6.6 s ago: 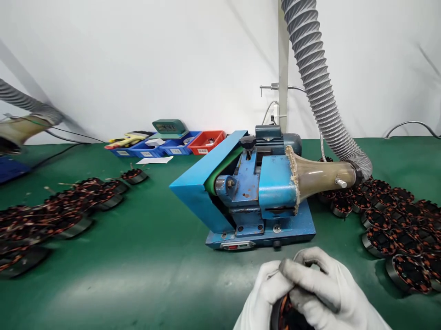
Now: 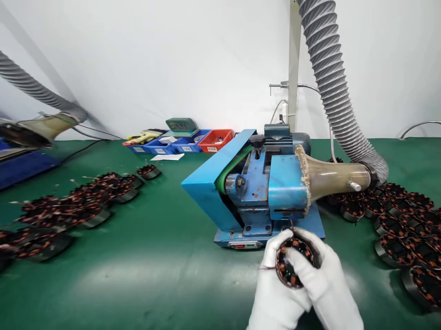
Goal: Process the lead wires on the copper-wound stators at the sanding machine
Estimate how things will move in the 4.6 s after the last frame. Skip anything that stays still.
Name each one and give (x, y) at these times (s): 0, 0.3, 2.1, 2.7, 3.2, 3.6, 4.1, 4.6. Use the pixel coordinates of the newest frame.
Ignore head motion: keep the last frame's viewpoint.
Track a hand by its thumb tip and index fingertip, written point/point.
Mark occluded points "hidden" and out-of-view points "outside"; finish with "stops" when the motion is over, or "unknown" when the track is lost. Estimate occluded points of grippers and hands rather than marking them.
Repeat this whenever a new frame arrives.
copper-wound stator: (296, 263) (287, 236) (299, 307) (282, 235) (285, 243) outside outside (299, 314)
left hand: (288, 250)/(283, 239) (285, 223)/(283, 221) unknown
right hand: (287, 254)/(287, 234) (289, 225)/(284, 220) (306, 262)/(303, 242) (289, 226)/(283, 221) (292, 242)/(286, 234) unknown

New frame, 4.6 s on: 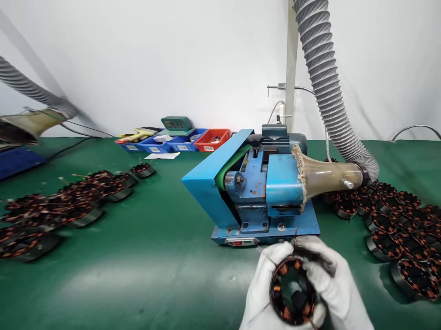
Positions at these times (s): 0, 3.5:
copper-wound stator: (294, 291) (92, 228)
copper-wound stator: (347, 208) (296, 309)
left hand: (286, 266)/(286, 251) outside/(292, 274)
right hand: (300, 258)/(297, 245) (317, 301)/(301, 267)

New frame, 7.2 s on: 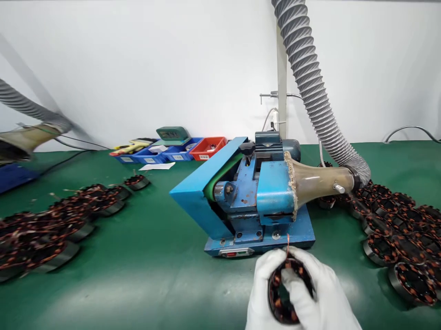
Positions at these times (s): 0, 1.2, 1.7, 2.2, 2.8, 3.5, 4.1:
copper-wound stator: (291, 291) (276, 243) (281, 307) outside (280, 318) (276, 239) (277, 250)
left hand: (271, 268)/(274, 257) (285, 235)/(272, 225) unknown
right hand: (292, 276)/(289, 252) (279, 226)/(270, 232) (284, 282)/(279, 269) (287, 318)/(272, 282) (309, 263)/(306, 260) (278, 224)/(268, 224) (281, 235)/(270, 230)

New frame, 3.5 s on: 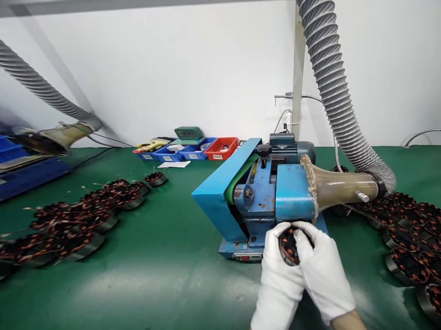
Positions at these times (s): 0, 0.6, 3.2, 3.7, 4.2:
copper-wound stator: (295, 246) (295, 257) outside outside (306, 287)
left hand: (310, 253)/(289, 229) (306, 260)/(286, 238) outside/(310, 305) unknown
right hand: (298, 230)/(285, 229) (300, 242)/(287, 235) outside (336, 306)/(333, 296) (300, 275)/(298, 253)

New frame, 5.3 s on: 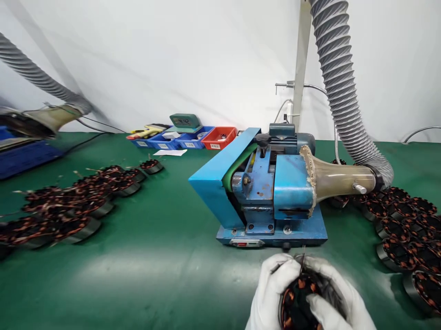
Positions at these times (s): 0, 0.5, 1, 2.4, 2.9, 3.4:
copper-wound stator: (303, 303) (301, 301) (300, 298) (302, 314) (306, 317) (300, 299)

